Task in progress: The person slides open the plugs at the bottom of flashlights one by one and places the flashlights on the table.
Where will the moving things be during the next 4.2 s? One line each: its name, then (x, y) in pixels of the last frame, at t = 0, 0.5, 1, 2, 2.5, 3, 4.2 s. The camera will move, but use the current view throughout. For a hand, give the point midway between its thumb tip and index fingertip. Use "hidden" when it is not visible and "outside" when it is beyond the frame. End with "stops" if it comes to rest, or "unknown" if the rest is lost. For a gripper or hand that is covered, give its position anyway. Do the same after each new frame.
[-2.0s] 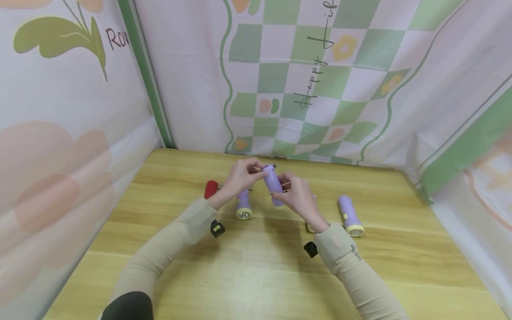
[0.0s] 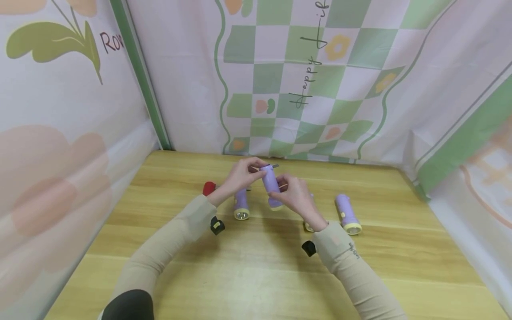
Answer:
purple flashlight with yellow rim: (271, 187) (272, 188) (271, 188) (271, 192) (272, 194) (271, 195) (272, 200)
left hand: (278, 169) (278, 169) (279, 169) (279, 173) (280, 175) (281, 177) (281, 181)
right hand: (282, 188) (282, 189) (283, 189) (281, 193) (282, 195) (282, 196) (282, 199)

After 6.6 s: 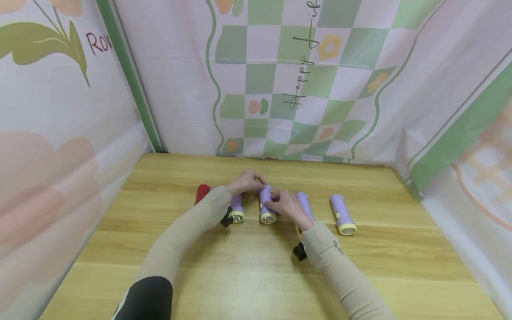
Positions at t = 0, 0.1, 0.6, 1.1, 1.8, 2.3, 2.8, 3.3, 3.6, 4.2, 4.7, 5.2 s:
right hand: (277, 202) (278, 202) (279, 203) (287, 195) (306, 191) (315, 193) (318, 197) (319, 202) (318, 204) (314, 208) stops

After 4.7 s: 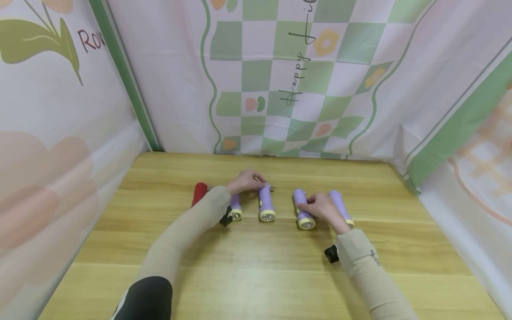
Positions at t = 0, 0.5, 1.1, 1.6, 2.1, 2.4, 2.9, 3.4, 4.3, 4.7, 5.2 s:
purple flashlight with yellow rim: (303, 209) (303, 209) (303, 208) (303, 205) (303, 202) (302, 200) (301, 198) (297, 192) (295, 187) stops
left hand: (276, 185) (276, 185) (276, 184) (276, 185) (273, 176) (276, 171) (282, 172) (288, 171) (298, 169) stops
right hand: (312, 206) (312, 206) (312, 205) (312, 201) (311, 197) (311, 195) (310, 192) (307, 188) (304, 183) stops

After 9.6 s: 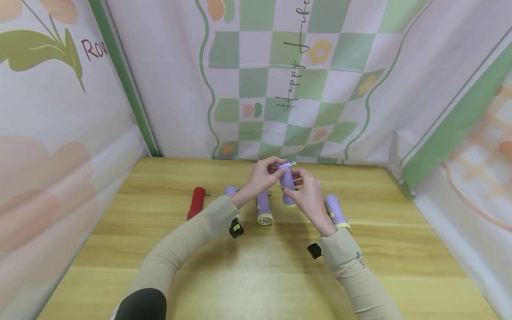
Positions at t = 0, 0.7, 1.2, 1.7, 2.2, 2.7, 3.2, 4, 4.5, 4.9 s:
purple flashlight with yellow rim: (287, 184) (288, 185) (289, 187) (289, 189) (290, 191) (291, 193) (292, 195) (292, 199) (293, 200) (294, 202)
left hand: (297, 167) (298, 167) (299, 168) (300, 170) (300, 172) (301, 174) (301, 177) (302, 180) (304, 183) (305, 184)
right hand: (298, 180) (298, 181) (299, 183) (299, 185) (300, 186) (301, 189) (301, 191) (303, 194) stops

